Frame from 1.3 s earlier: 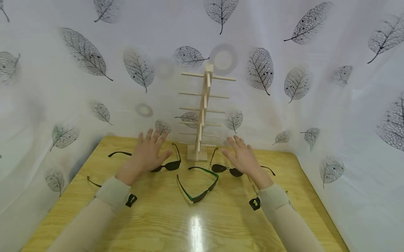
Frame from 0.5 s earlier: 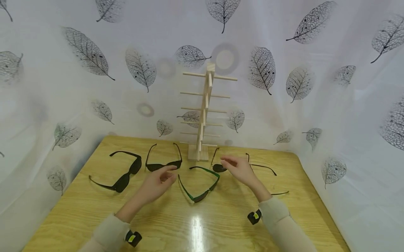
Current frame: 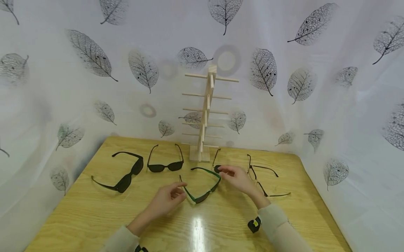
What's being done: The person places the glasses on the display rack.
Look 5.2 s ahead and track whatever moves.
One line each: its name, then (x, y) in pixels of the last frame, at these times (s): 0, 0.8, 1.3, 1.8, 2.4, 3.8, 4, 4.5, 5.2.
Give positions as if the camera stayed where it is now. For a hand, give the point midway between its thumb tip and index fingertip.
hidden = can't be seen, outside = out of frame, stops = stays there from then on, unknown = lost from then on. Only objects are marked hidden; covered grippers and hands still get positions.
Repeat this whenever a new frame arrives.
green-framed sunglasses: (209, 191) (209, 191) (209, 191) (209, 193) (208, 193) (205, 163) (205, 160) (204, 152) (202, 148)
left hand: (186, 190) (192, 196) (192, 196) (192, 194) (190, 189) (187, 151) (187, 147) (187, 140) (187, 138)
right hand: (218, 172) (217, 176) (215, 176) (216, 179) (219, 180) (221, 155) (221, 152) (219, 146) (216, 143)

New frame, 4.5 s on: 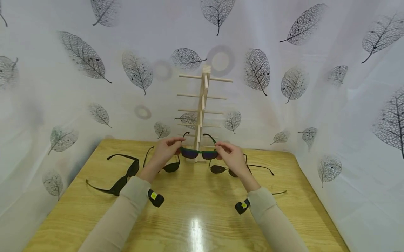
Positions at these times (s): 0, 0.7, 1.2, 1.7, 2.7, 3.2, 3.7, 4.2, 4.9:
left hand: (183, 141) (183, 138) (184, 138) (183, 139) (183, 139) (183, 140) (180, 147) (196, 163) (211, 166)
right hand: (215, 146) (212, 143) (212, 142) (211, 143) (211, 143) (213, 142) (223, 144) (235, 151) (244, 164)

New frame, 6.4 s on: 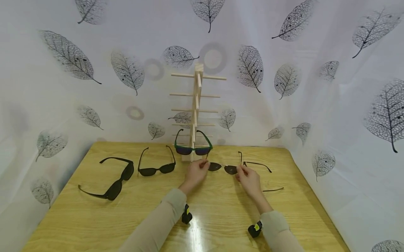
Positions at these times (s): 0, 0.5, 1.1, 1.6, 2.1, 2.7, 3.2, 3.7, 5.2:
metal-framed aviator sunglasses: (223, 167) (224, 169) (235, 167) (240, 163) (236, 157) (223, 153) (211, 150) (201, 146) (193, 138)
left hand: (209, 163) (209, 163) (219, 161) (223, 158) (218, 151) (203, 147) (189, 148) (180, 143) (172, 132)
right hand: (237, 167) (240, 167) (252, 166) (258, 162) (254, 155) (242, 149) (229, 145) (220, 141) (212, 135)

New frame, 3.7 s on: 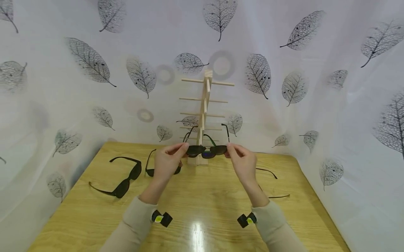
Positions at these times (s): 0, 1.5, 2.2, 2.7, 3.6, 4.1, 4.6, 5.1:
metal-framed aviator sunglasses: (208, 149) (200, 141) stops
left hand: (188, 145) (180, 135) stops
right hand: (226, 145) (218, 139) stops

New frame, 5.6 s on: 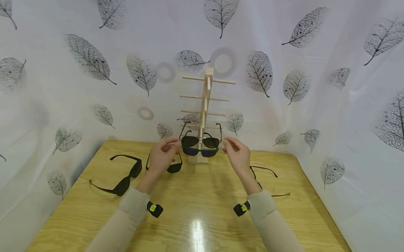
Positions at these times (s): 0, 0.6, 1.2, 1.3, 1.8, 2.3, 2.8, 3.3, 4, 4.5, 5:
left hand: (179, 142) (195, 163) (226, 172) (229, 172) (239, 168) (245, 167) (252, 167) (255, 169) (252, 172) (253, 172) (252, 166)
right hand: (224, 139) (236, 149) (250, 163) (253, 166) (266, 181) (271, 190) (271, 195) (269, 195) (270, 195) (276, 193) (282, 183)

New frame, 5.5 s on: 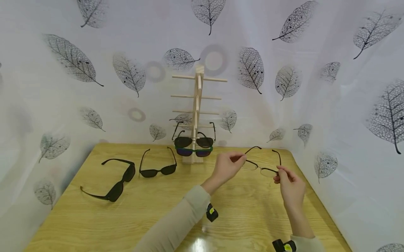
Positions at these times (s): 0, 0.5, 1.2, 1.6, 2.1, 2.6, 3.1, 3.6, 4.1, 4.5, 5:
thin-framed clear eyeglasses: (259, 168) (251, 158) (236, 148) (223, 143) (211, 140) (201, 135) (196, 130) stops
left hand: (247, 157) (236, 148) (218, 141) (204, 138) (191, 136) (182, 130) (177, 123) (177, 118) stops
right hand: (279, 167) (271, 155) (255, 140) (243, 135) (230, 131) (220, 127) (215, 124) (214, 122) stops

